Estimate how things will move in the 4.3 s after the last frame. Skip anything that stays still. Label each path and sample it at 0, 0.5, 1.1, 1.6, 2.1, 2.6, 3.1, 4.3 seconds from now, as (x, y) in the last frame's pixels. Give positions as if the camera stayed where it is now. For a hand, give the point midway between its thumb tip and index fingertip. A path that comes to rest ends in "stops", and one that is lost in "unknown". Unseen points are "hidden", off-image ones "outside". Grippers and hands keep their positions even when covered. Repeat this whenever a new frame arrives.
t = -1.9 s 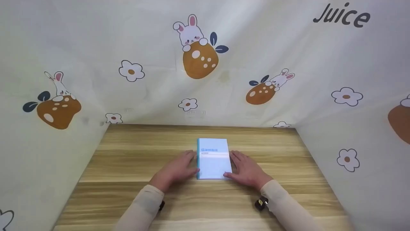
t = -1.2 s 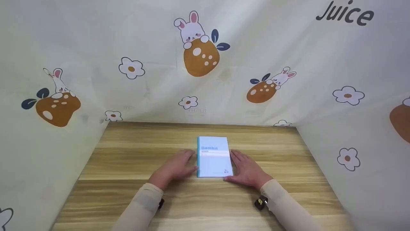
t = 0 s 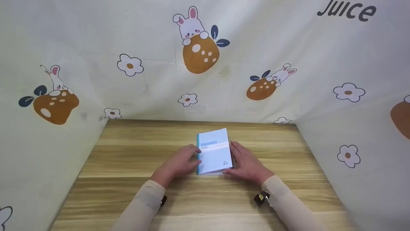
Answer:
light blue notebook with white pages: (214, 152) (214, 152) (214, 153) (214, 154) (213, 153) (211, 153) (205, 152) (198, 152)
left hand: (198, 158) (205, 151) (217, 141) (214, 141) (207, 138) (198, 137) (185, 140) (184, 152)
right hand: (224, 159) (220, 154) (216, 153) (215, 153) (218, 154) (221, 154) (223, 155) (225, 156)

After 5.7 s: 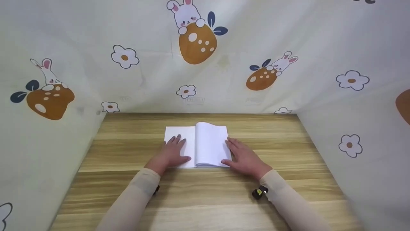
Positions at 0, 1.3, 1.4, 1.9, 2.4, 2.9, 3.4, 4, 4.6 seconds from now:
right hand: (222, 153) (213, 153) (212, 153) (209, 152) (207, 150) (207, 150) (207, 150) (217, 149) (218, 151)

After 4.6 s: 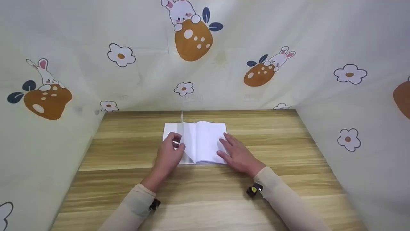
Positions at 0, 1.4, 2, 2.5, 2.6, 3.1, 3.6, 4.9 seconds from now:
left hand: (180, 143) (158, 157) (156, 161) (167, 148) (172, 147) (183, 148) stops

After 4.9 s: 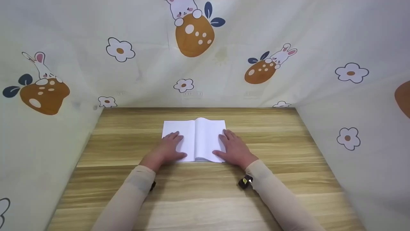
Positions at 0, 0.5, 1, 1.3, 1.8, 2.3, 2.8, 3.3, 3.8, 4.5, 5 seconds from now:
left hand: (182, 147) (182, 147) (198, 147) (203, 150) (202, 152) (197, 148) (186, 142) (178, 138) (173, 134) (166, 136) (161, 142)

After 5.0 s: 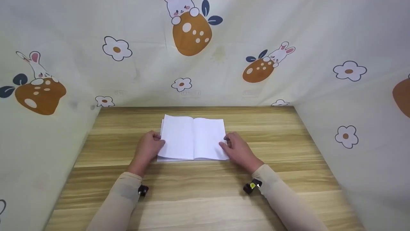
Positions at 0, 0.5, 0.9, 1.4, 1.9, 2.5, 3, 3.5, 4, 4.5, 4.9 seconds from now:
left hand: (159, 142) (158, 146) (159, 146) (172, 145) (178, 148) stops
right hand: (220, 144) (220, 143) (220, 144) (221, 143) (219, 143) (216, 142) (216, 143) (214, 144) (211, 144) (207, 144) (204, 144)

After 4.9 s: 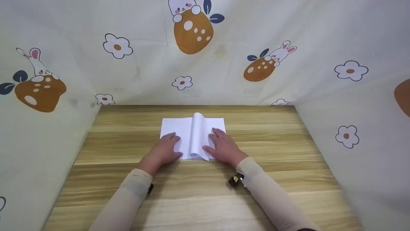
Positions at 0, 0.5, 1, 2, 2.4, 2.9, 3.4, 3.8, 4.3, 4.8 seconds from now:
left hand: (178, 147) (178, 147) (186, 148) (194, 147) (182, 136) (169, 136) (167, 138) (162, 146) (159, 150) (182, 143)
right hand: (204, 142) (201, 143) (201, 142) (207, 137) (213, 138) (213, 140) stops

